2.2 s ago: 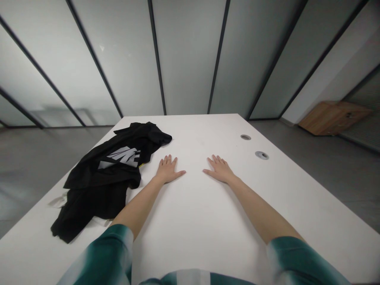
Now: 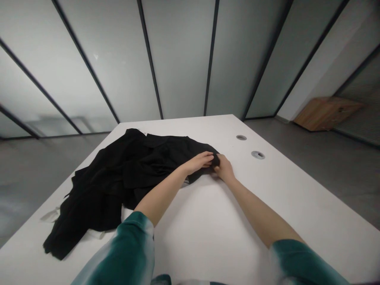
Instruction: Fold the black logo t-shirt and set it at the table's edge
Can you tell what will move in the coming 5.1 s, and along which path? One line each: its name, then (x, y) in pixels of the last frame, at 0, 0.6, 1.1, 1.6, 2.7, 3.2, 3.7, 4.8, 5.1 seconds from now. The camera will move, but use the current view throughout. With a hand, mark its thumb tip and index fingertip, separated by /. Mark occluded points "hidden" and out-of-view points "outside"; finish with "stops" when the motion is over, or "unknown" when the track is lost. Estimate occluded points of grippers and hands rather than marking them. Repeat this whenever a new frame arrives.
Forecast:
black logo t-shirt: (166, 161) (195, 172) (180, 181) (166, 190) (187, 180) (203, 184) (184, 162) (186, 150) (187, 156)
left hand: (213, 157)/(215, 157) (192, 170)/(191, 159) (180, 160)/(182, 155) (171, 181)/(169, 177) (178, 167)/(175, 161) (182, 153)/(180, 155) (176, 161)/(169, 153) (175, 159)/(179, 161) (181, 166)/(184, 167)
right hand: (214, 166)/(213, 153) (245, 148)/(247, 141) (199, 159)/(195, 151) (190, 159)/(186, 150) (224, 166)/(224, 159) (261, 143)/(261, 144) (208, 156)/(207, 149) (201, 171)/(202, 157) (202, 169)/(200, 164)

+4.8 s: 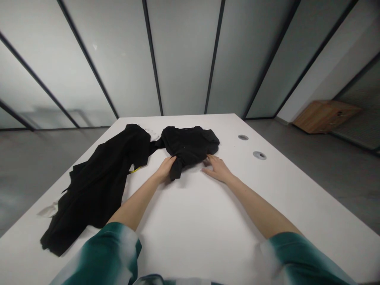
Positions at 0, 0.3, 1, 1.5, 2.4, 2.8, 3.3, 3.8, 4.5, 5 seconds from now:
black logo t-shirt: (188, 148) (189, 154) (194, 162) (192, 161) (191, 161) (192, 156) (194, 161) (197, 158) (201, 154) (194, 157)
left hand: (177, 157)/(180, 159) (183, 164)/(185, 165) (168, 154)/(169, 157) (168, 161)/(163, 159) (166, 154)/(163, 150) (166, 158)/(158, 145) (162, 151)/(159, 150) (169, 172)/(173, 163) (187, 144)/(179, 141) (157, 148)/(155, 149)
right hand: (202, 169)/(204, 155) (203, 168)/(201, 162) (230, 151)/(225, 157) (218, 159)/(223, 161) (221, 152)/(217, 152) (224, 156)/(221, 143) (231, 143)/(234, 136) (214, 169)/(214, 162) (218, 164)/(217, 160) (228, 157)/(224, 157)

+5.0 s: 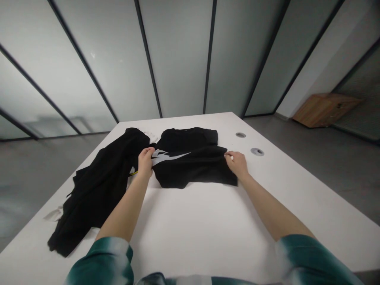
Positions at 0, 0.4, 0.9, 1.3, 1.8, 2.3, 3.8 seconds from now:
black logo t-shirt: (192, 157) (190, 167) (196, 164) (196, 158) (200, 152) (193, 145) (193, 164)
left hand: (155, 149)/(153, 150) (152, 157)/(157, 158) (160, 159)/(158, 154) (173, 153)/(168, 140) (177, 180)/(176, 171) (179, 142)/(177, 147) (167, 163)/(163, 155)
right hand: (226, 155)/(222, 156) (207, 168)/(208, 159) (222, 159)/(220, 152) (204, 165)/(205, 156) (198, 180)/(198, 169) (198, 148)/(194, 149) (226, 162)/(225, 157)

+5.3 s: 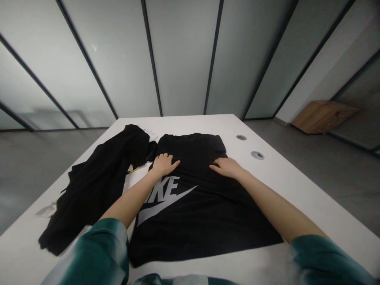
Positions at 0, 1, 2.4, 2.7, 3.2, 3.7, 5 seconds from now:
left hand: (180, 161)/(173, 159) (182, 161)/(178, 156) (182, 161)/(178, 155) (185, 159)/(182, 154) (164, 143)/(164, 144) (151, 148)/(152, 144) unknown

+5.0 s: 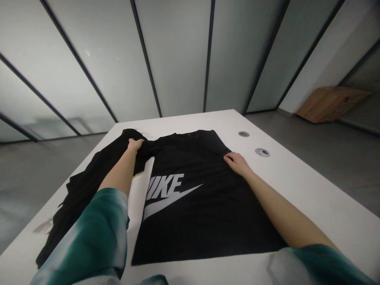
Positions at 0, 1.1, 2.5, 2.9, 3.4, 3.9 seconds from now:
right hand: (224, 157)/(222, 158) (224, 158)/(223, 159) (224, 159)/(222, 159) (223, 159)/(222, 159) (224, 159)/(221, 159) (219, 165)/(219, 158)

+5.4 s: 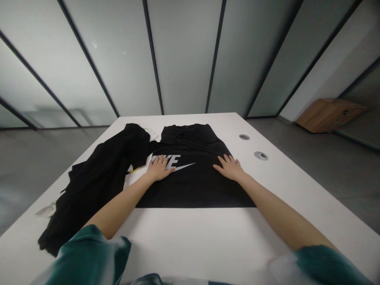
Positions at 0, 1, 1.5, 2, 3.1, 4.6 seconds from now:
left hand: (174, 167)/(167, 157) (176, 164)/(169, 155) (175, 171)/(167, 161) (174, 171)/(169, 168) (162, 190)/(165, 187) (149, 155)/(149, 156)
right hand: (213, 164)/(218, 156) (215, 163)/(219, 154) (219, 167)/(221, 162) (218, 169)/(219, 165) (248, 185)/(237, 180) (244, 154)/(243, 158)

